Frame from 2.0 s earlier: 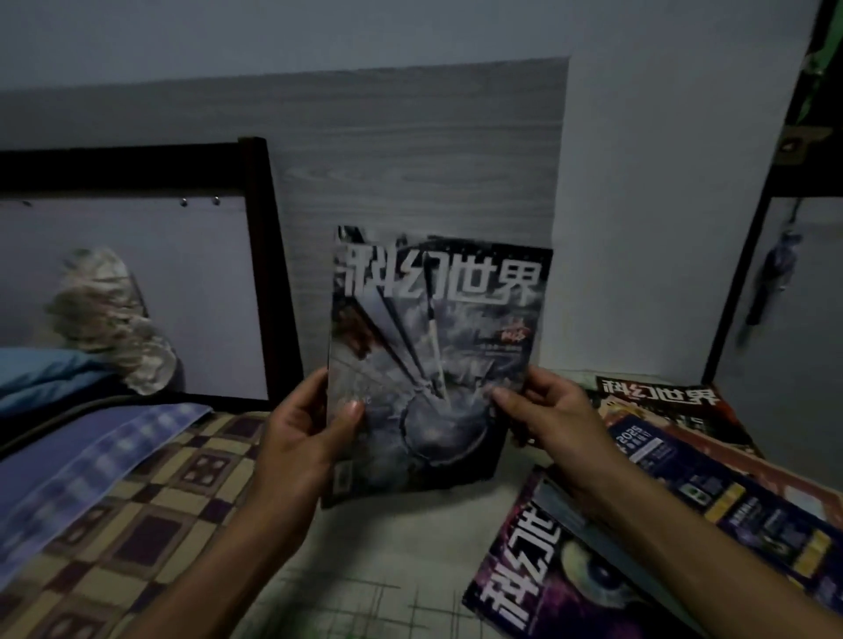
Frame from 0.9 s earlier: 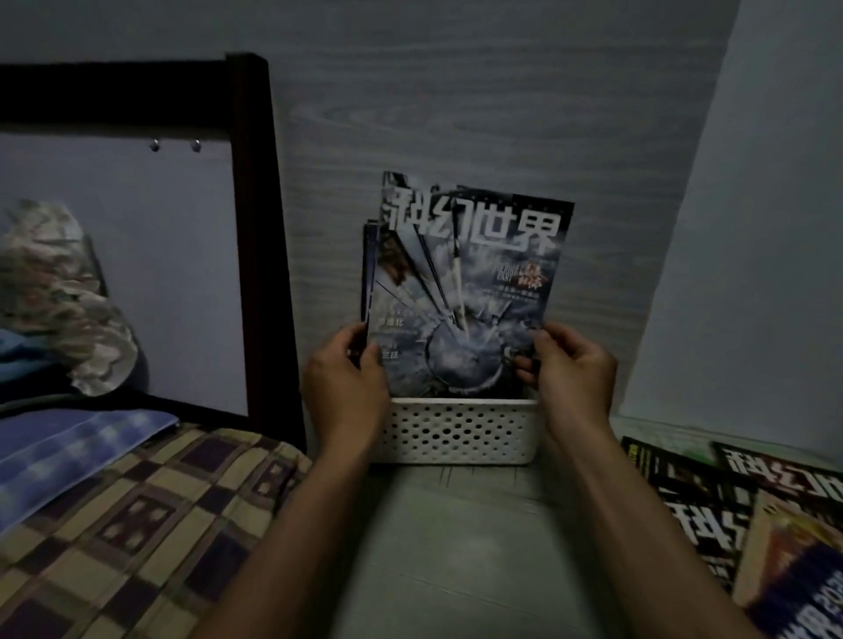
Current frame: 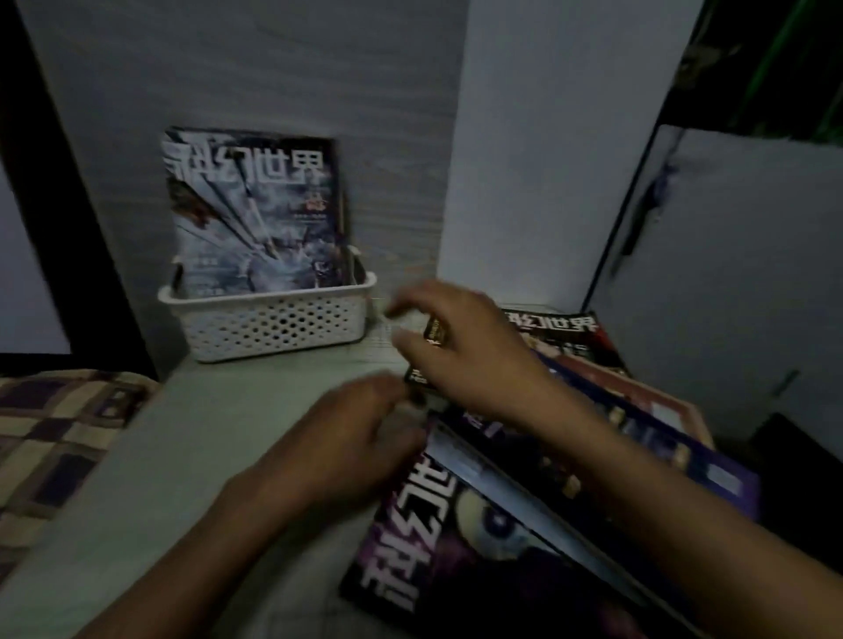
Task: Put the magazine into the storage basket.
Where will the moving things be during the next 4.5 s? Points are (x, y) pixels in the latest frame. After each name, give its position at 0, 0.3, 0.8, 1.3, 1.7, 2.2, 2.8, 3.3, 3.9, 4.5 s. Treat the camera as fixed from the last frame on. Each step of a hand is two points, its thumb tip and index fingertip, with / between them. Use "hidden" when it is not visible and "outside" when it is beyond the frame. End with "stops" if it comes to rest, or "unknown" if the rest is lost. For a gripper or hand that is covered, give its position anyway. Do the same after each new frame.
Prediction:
orange-brown magazine with blue back: (645, 441) (596, 476) (642, 482) (438, 375) (255, 344) (250, 109) (262, 220) stops
black and blue magazine with orange back: (639, 398) (639, 398) (639, 398) (639, 398) (639, 398) (639, 398) (639, 398) (639, 398) (603, 414) (430, 292)
left hand: (425, 432)/(426, 405) (438, 488)/(443, 430) (436, 543)/(468, 498) (348, 408)/(346, 362) (128, 374)/(142, 338) (146, 170)/(120, 126) (208, 251)/(165, 216) (447, 445)/(441, 423) (451, 493)/(431, 437) (385, 364)/(366, 332)
right hand: (395, 330)/(384, 305) (591, 523)/(583, 411) (570, 543)/(569, 516) (593, 392)/(542, 360) (361, 362)/(342, 334) (344, 171)/(347, 155) (329, 235)/(342, 218) (435, 338)/(425, 331) (572, 450)/(585, 422) (585, 289)/(545, 300)

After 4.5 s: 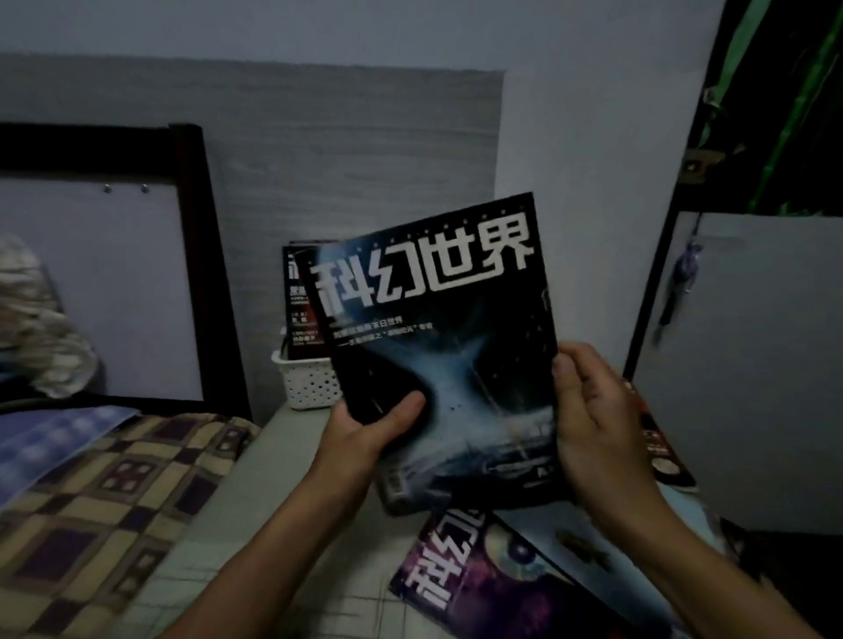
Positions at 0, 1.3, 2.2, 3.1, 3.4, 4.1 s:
black and blue magazine with orange back: (441, 356) (356, 286) (321, 268) stops
light blue magazine with orange robot: (593, 551) (593, 551) (593, 551) (448, 372) (356, 391) (342, 272)
left hand: (426, 404)/(414, 383) (299, 309)/(293, 298) (468, 480)/(468, 463) (368, 366)/(353, 321) (281, 400)/(275, 362) (290, 309)/(287, 299)
right hand: (556, 355)/(529, 362) (409, 302)/(400, 295) (440, 363)/(434, 358) (522, 345)/(518, 339) (429, 386)/(416, 367) (394, 296)/(394, 291)

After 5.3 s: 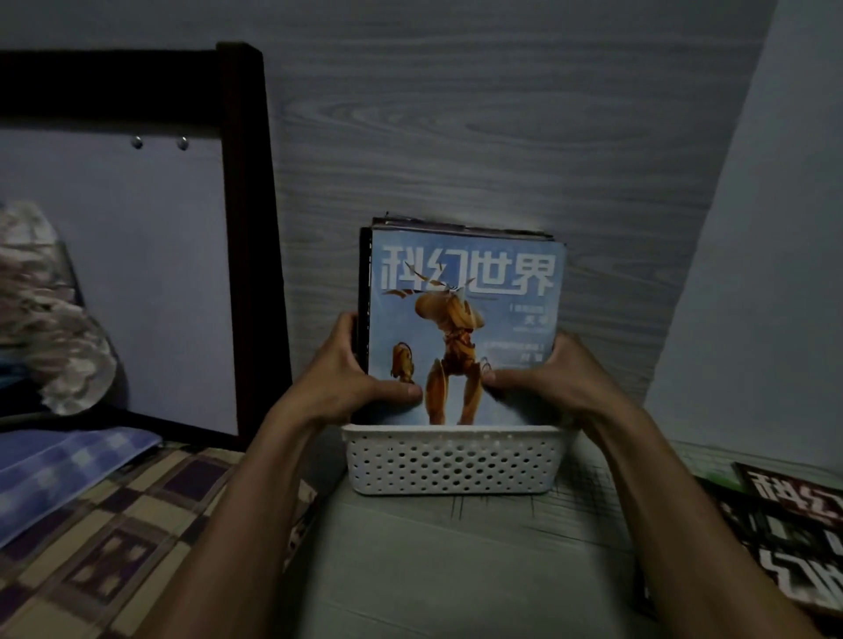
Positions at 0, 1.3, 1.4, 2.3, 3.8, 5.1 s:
light blue magazine with orange robot: (461, 336) (447, 330) (450, 333) (452, 330) (465, 331) (501, 339)
left hand: (416, 396)/(382, 319) (381, 393)/(367, 336) (379, 386)/(369, 329) (366, 400)/(365, 328) (433, 321)/(382, 287) outside
right hand: (483, 381)/(497, 339) (471, 249)/(544, 178) (413, 243)/(479, 155) (390, 174)/(415, 174) (429, 160)/(432, 182) outside

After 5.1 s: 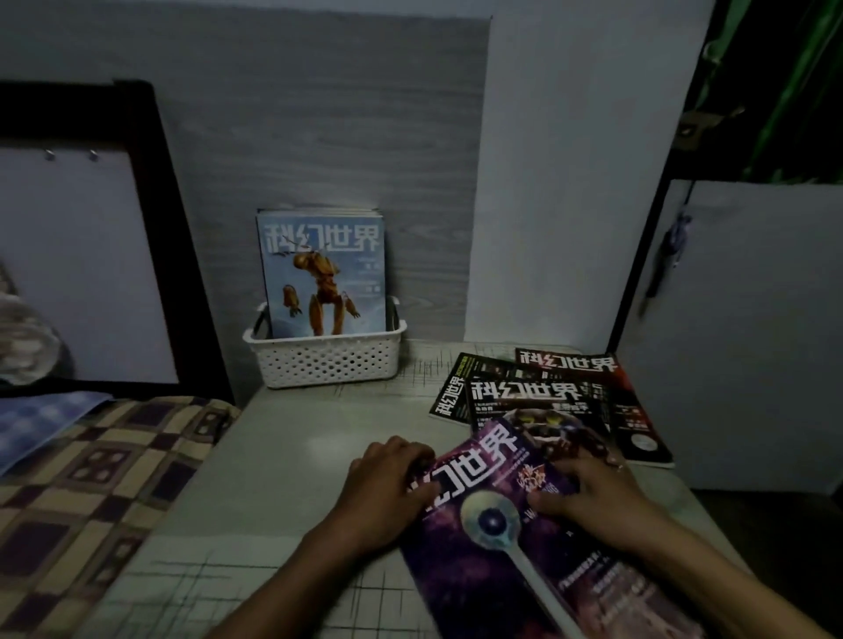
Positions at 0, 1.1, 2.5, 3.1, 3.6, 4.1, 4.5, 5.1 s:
purple magazine with eye device: (527, 547) (314, 228) (323, 284) hidden hidden hidden hidden hidden
dark magazine with armored mech: (547, 415) (547, 415) (495, 469) (325, 229) (332, 277) (319, 280) stops
dark sepia magazine with black back: (458, 386) (458, 386) (458, 386) (458, 386) (458, 386) (514, 404) (518, 401) (512, 393)
left hand: (446, 478)/(437, 440) (254, 268)/(247, 254) (439, 500)/(461, 481) (254, 261)/(260, 265) (279, 322)/(269, 328) (369, 424)/(377, 418) (490, 442)/(480, 410) (449, 423)/(447, 403)
right hand: (520, 493)/(527, 488) (382, 237)/(382, 233) (567, 481)/(560, 480) (384, 240)/(379, 246) (378, 304)/(382, 311) (528, 399)/(535, 383) (564, 443)/(574, 396) (553, 421)/(551, 425)

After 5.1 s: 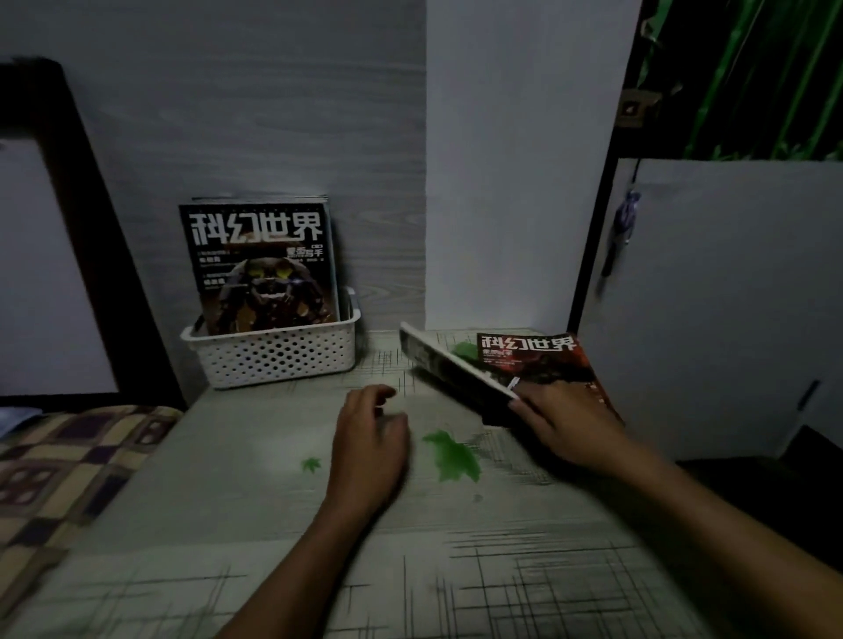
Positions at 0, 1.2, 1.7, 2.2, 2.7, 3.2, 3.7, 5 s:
dark sepia magazine with black back: (468, 375) (245, 210) (264, 268) (265, 267) (265, 267) (265, 267) (265, 267) hidden
red and black magazine: (540, 366) (540, 366) (540, 366) (560, 383) (450, 400) (324, 316) (273, 275) (309, 271)
left hand: (402, 409)/(399, 389) (179, 243)/(183, 241) (218, 314)/(193, 302) (340, 396)/(350, 388) (394, 374)/(411, 398) (230, 323)/(227, 279) (223, 295)/(175, 264) (227, 302)/(175, 287)
right hand: (508, 400)/(507, 405) (314, 227)/(309, 209) (330, 292)/(345, 284) (459, 389)/(498, 384) (401, 410)/(388, 388) (373, 321)/(365, 316) (331, 271)/(339, 259) (329, 307)/(370, 274)

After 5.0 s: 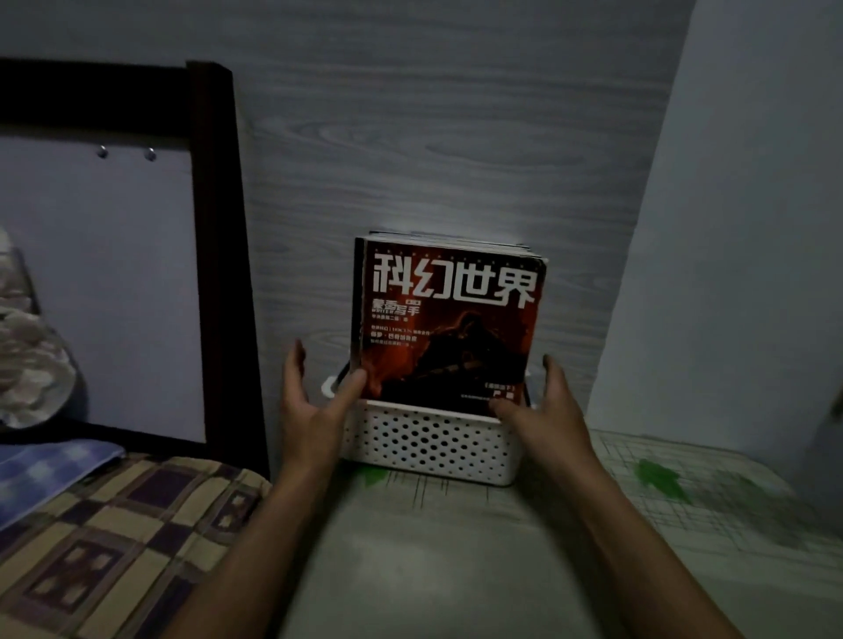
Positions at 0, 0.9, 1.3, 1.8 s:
left hand: (363, 371)/(299, 337) (408, 339)/(399, 308) (409, 319)/(395, 291) (414, 325)/(397, 297)
right hand: (487, 392)/(538, 350) (485, 358)/(482, 323) (425, 216)/(450, 229) (438, 218)/(451, 256)

